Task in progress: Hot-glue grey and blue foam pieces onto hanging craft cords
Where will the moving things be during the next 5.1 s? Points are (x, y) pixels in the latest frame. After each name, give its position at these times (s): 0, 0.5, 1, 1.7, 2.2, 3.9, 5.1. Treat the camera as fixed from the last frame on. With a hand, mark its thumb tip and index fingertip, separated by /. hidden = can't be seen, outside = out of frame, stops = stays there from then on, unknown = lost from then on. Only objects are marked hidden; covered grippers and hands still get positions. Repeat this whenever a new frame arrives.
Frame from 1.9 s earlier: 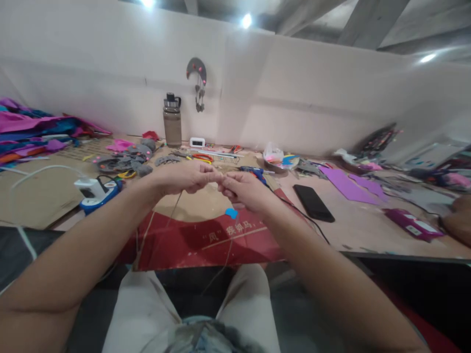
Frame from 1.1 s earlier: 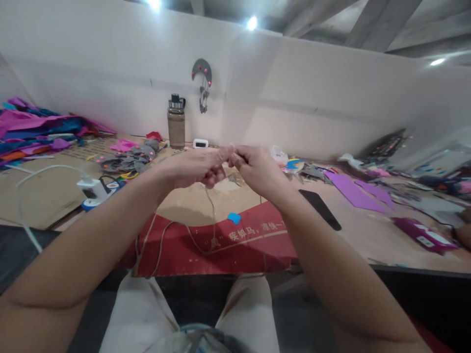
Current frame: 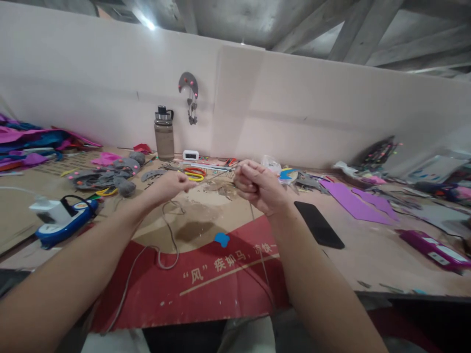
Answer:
grey craft cord: (213, 176) (213, 188) (226, 203) (202, 191) (218, 187) (207, 180) (212, 178)
left hand: (196, 188)/(187, 196) (212, 185)/(210, 200) (153, 162)/(155, 186) (200, 183)/(194, 191) unknown
right hand: (241, 167)/(238, 175) (215, 184)/(219, 192) (249, 170)/(246, 177) (208, 191)/(208, 196) (233, 174)/(231, 182) (217, 182)/(217, 189) (223, 178)/(223, 184)

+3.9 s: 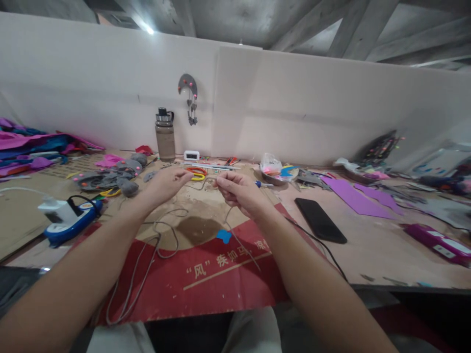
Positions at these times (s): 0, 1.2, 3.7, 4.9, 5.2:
grey craft cord: (208, 177) (213, 175) (189, 201) (197, 204) (197, 205)
grey yarn ball: (130, 187) (130, 187) (198, 180) (204, 185) (204, 186)

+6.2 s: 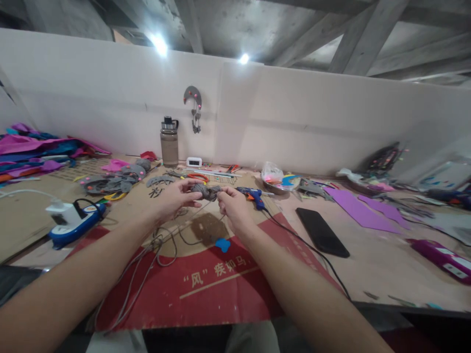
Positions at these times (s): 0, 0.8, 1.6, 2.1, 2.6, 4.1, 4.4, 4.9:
grey craft cord: (185, 240) (189, 228) (191, 214) (212, 192) (212, 193) (211, 197) (208, 212) (209, 209)
grey yarn ball: (199, 190) (156, 166) (144, 182) (137, 191) stops
small grey yarn coil: (211, 194) (189, 206) (133, 220) stops
left hand: (203, 195)/(204, 185) (162, 165)/(159, 162) (150, 185)/(147, 177) (213, 192)/(209, 197) (212, 189)/(201, 198) (214, 195)/(210, 190) (213, 203)/(211, 199) (207, 197)/(208, 195)
right hand: (218, 196)/(219, 195) (193, 213)/(193, 213) (196, 200)/(190, 199) (217, 185)/(216, 184) (225, 207)/(226, 205) (223, 216)/(221, 213) (223, 243)/(218, 230) (226, 226)/(223, 225)

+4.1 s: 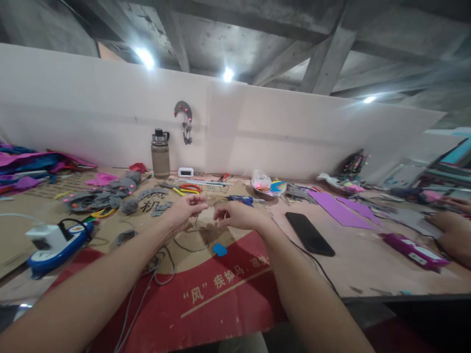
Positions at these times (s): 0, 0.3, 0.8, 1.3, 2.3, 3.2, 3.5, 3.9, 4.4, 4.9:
grey craft cord: (206, 208) (204, 223) (205, 220) (205, 215) (206, 202) (222, 207) (222, 208) (220, 203) (212, 201) (208, 203)
small blue foam piece: (219, 249) (219, 249) (219, 249) (219, 249) (219, 249) (223, 250) (221, 248) (217, 220) (207, 211) (204, 213)
left hand: (210, 206)/(205, 201) (209, 214)/(206, 210) (202, 208)/(203, 206) (206, 212)/(208, 213) (208, 201)/(207, 205) (221, 247)/(224, 245) (219, 251)/(222, 247) (217, 220)/(214, 218) (210, 209)/(209, 206) (210, 204)/(207, 208)
right hand: (220, 227)/(216, 224) (221, 254)/(214, 242) (223, 236)/(219, 235) (215, 220)/(208, 221) (210, 201)/(207, 196) (223, 191)/(224, 195) (220, 193)/(222, 198) (219, 196)/(220, 200) (214, 201)/(212, 204) (211, 205)/(207, 207)

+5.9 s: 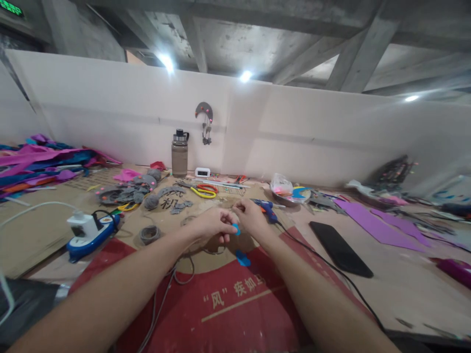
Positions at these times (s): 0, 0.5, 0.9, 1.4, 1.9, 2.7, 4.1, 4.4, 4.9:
grey craft cord: (233, 210) (223, 243) (223, 237) (228, 211) (226, 210) (225, 210) (231, 209) stops
small blue foam piece: (236, 228) (238, 225) (219, 202) (225, 218) (224, 214) (220, 211) (222, 205) stops
left hand: (238, 232)/(237, 227) (238, 223)/(237, 223) (222, 200)/(218, 200) (232, 210)/(228, 217) (228, 210)/(227, 209) (227, 202)/(222, 209) (228, 206)/(223, 204) stops
right hand: (236, 208)/(234, 210) (229, 222)/(227, 220) (231, 222)/(228, 220) (232, 209)/(231, 211) (230, 206)/(230, 210) (227, 206)/(227, 209) (232, 202)/(233, 205) stops

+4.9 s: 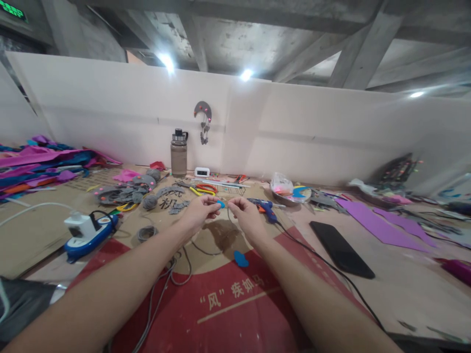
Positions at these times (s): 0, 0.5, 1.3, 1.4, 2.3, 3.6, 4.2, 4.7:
small blue foam piece: (221, 204) (222, 207) (223, 210) (223, 210) (200, 186) (207, 187) (230, 211) (226, 209)
left hand: (225, 204)/(220, 202) (225, 207)/(221, 204) (226, 212)/(222, 208) (226, 212)/(222, 208) (201, 185)/(197, 185) (207, 188)/(204, 189) (231, 210)/(229, 210) (227, 208)/(224, 211)
right hand: (228, 203)/(230, 206) (228, 203)/(229, 206) (228, 205)/(228, 207) (228, 205)/(228, 207) (228, 205)/(229, 208) (229, 204)/(230, 207) (229, 203)/(231, 205) (239, 197)/(240, 200)

